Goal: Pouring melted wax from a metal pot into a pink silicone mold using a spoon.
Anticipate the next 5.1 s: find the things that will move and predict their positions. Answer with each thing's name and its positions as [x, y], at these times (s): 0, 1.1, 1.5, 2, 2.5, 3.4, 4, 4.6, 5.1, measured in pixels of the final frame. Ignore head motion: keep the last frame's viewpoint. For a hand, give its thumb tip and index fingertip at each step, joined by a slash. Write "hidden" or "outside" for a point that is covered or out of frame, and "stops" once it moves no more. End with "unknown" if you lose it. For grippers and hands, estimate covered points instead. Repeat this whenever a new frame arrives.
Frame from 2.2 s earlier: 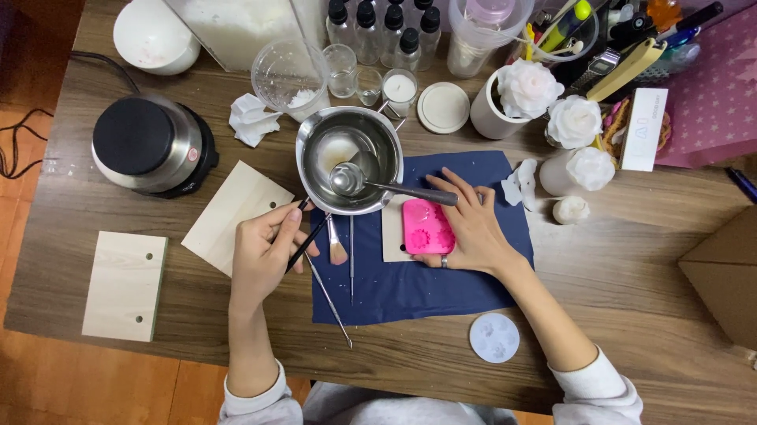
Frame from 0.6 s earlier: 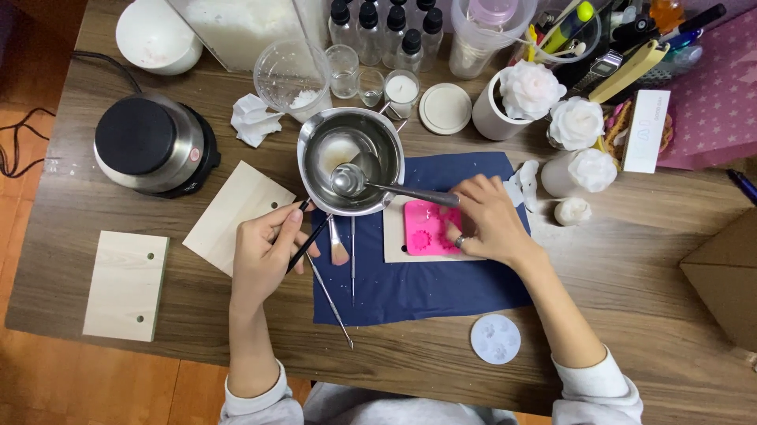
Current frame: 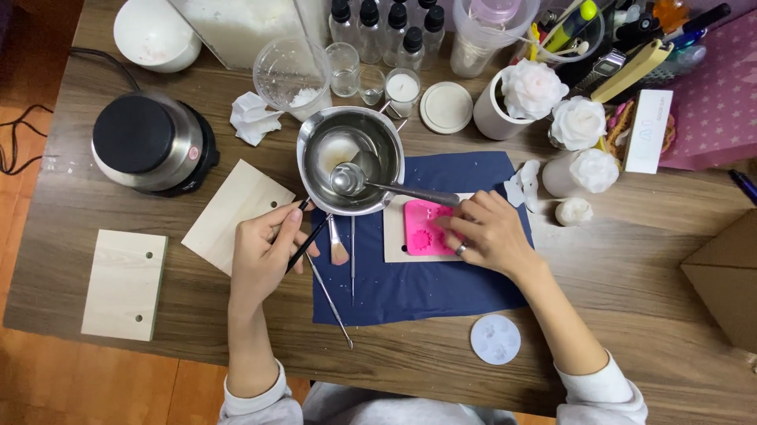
right hand: [443, 227]/[448, 230] [429, 238]/[441, 201] [431, 239]/[443, 207] [434, 233]/[447, 210] [430, 233]/[446, 221] [450, 216]/[458, 218] [445, 219]/[444, 217] [449, 218]/[445, 222] [454, 226]/[449, 224]

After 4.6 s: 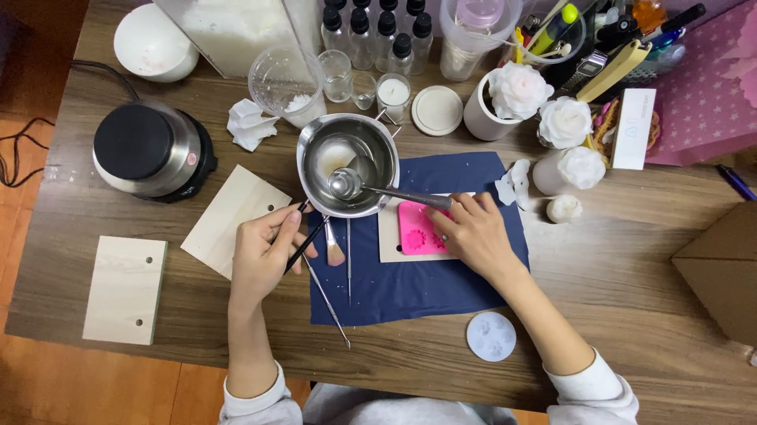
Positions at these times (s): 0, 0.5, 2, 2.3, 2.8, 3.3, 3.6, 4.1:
right hand: [442, 218]/[438, 221] [448, 226]/[442, 223] [432, 225]/[437, 217] [411, 259]/[423, 205] [418, 257]/[434, 185] [412, 261]/[426, 203] [412, 265]/[421, 201] [413, 259]/[422, 202]

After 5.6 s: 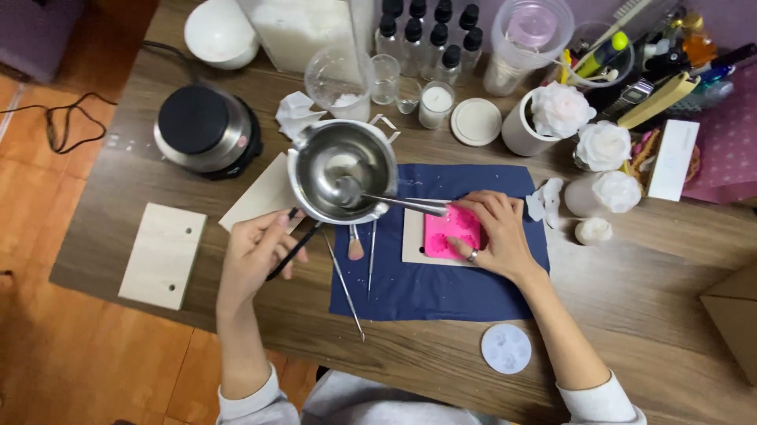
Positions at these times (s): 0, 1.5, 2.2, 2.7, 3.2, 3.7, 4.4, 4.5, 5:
metal pot with black handle: [342, 171] [254, 198] stops
left hand: [285, 218]/[303, 210] [413, 235]/[419, 234] [420, 214]/[423, 209] [423, 218]/[427, 212] [425, 217]/[428, 205] [427, 218]/[432, 206] [425, 216]/[430, 201] [423, 217]/[429, 202] [424, 218]/[425, 212]
right hand: [447, 240]/[454, 206] [474, 216]/[471, 202] [463, 218]/[462, 208] [462, 212]/[461, 206] [463, 213]/[461, 206] [466, 212]/[462, 206] [478, 214]/[460, 208] [480, 218]/[460, 207] [455, 217]/[459, 206]

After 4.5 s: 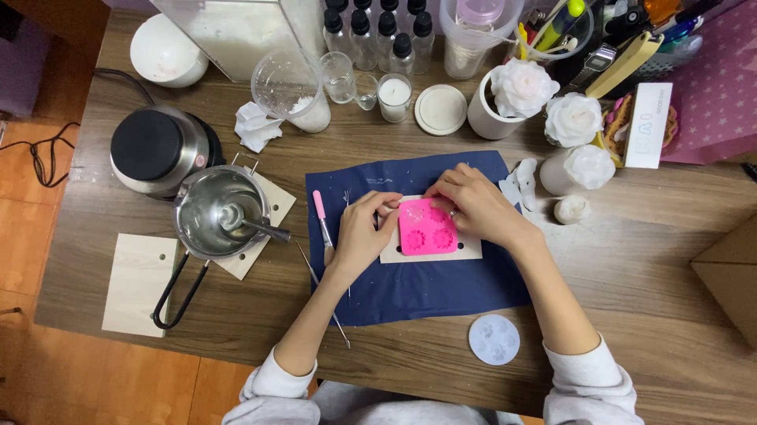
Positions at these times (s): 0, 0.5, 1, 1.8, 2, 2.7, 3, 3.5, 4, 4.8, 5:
left hand: [396, 213]/[400, 197] [396, 214]/[398, 208] [396, 214]/[397, 207] [398, 212]/[397, 208] [397, 214]/[398, 209] [400, 214]/[411, 201] [424, 234]/[421, 201] [425, 237]/[415, 201] stops
right hand: [454, 208]/[432, 200] [428, 211]/[431, 199] [429, 211]/[431, 199] [428, 211]/[432, 200] [429, 210]/[434, 200] [435, 198]/[438, 195] [440, 194]/[442, 192] [436, 195]/[442, 194] [426, 209]/[438, 200] stops

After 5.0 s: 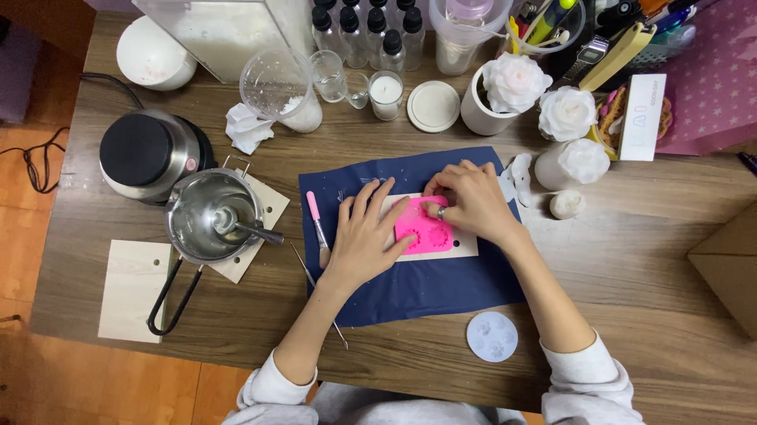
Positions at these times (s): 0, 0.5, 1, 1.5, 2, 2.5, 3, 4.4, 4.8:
left hand: [414, 235]/[408, 201] [415, 236]/[408, 201] [413, 234]/[407, 201] [413, 234]/[408, 201] [413, 234]/[406, 201] [418, 249]/[404, 200] [418, 263]/[403, 196] stops
right hand: [418, 212]/[432, 200] [421, 215]/[432, 200] [421, 212]/[431, 200] [429, 209]/[432, 199] [435, 204]/[436, 194] [439, 184]/[443, 184] [433, 206]/[434, 194] [417, 265]/[413, 190] [414, 269]/[409, 193]

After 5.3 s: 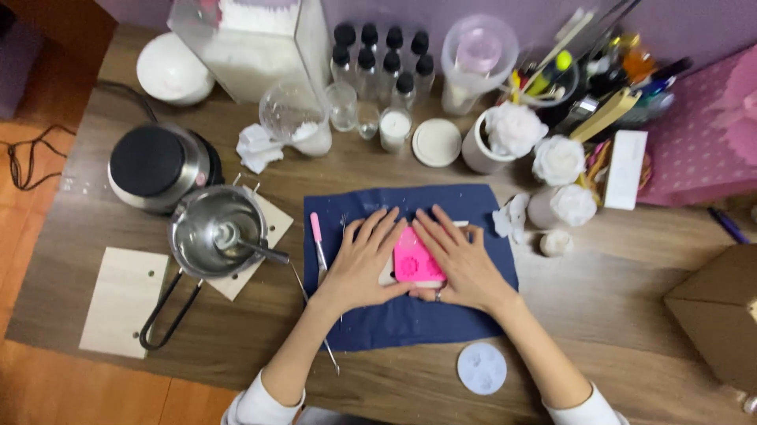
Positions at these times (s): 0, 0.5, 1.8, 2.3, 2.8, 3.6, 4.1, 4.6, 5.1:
left hand: [413, 289]/[405, 222] [415, 287]/[404, 223] [409, 286]/[404, 224] [409, 288]/[411, 218] [413, 282]/[411, 222] [414, 284]/[410, 228] [413, 285]/[410, 229] [401, 260]/[403, 214] [388, 244]/[380, 252]
right hand: [412, 297]/[413, 224] [411, 287]/[418, 220] [413, 284]/[419, 218] [411, 289]/[414, 221] [413, 287]/[415, 225] [415, 280]/[414, 233] [415, 281]/[414, 231] [417, 279]/[427, 218] [441, 238]/[434, 222]

